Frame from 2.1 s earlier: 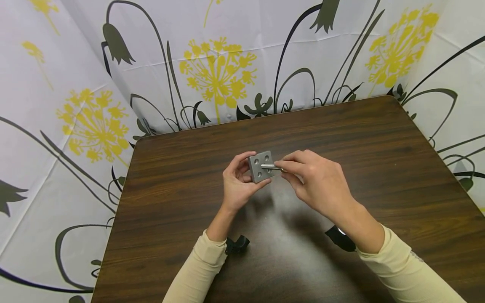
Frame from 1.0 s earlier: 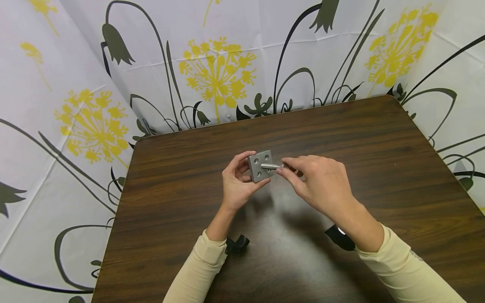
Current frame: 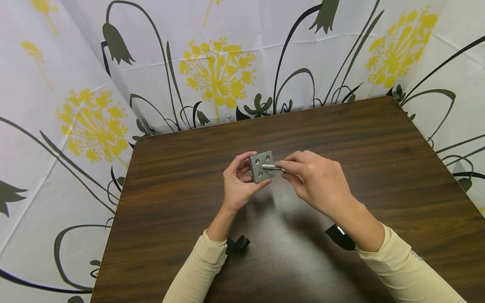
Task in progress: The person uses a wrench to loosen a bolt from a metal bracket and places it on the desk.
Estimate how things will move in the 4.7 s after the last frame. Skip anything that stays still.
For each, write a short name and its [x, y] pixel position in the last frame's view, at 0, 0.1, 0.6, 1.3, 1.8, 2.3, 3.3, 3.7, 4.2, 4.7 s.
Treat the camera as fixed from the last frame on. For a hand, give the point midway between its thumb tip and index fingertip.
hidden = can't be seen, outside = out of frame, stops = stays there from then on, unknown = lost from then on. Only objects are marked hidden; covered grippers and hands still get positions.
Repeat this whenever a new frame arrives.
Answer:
long silver bolt: [280, 168] [281, 168] [279, 167] [279, 168] [280, 167] [280, 169] [280, 171] [282, 171] [294, 168] hidden
right hand: [269, 169] [269, 169] [269, 166] [270, 168] [271, 167] [271, 169] [273, 173] [278, 173] [284, 175] unknown

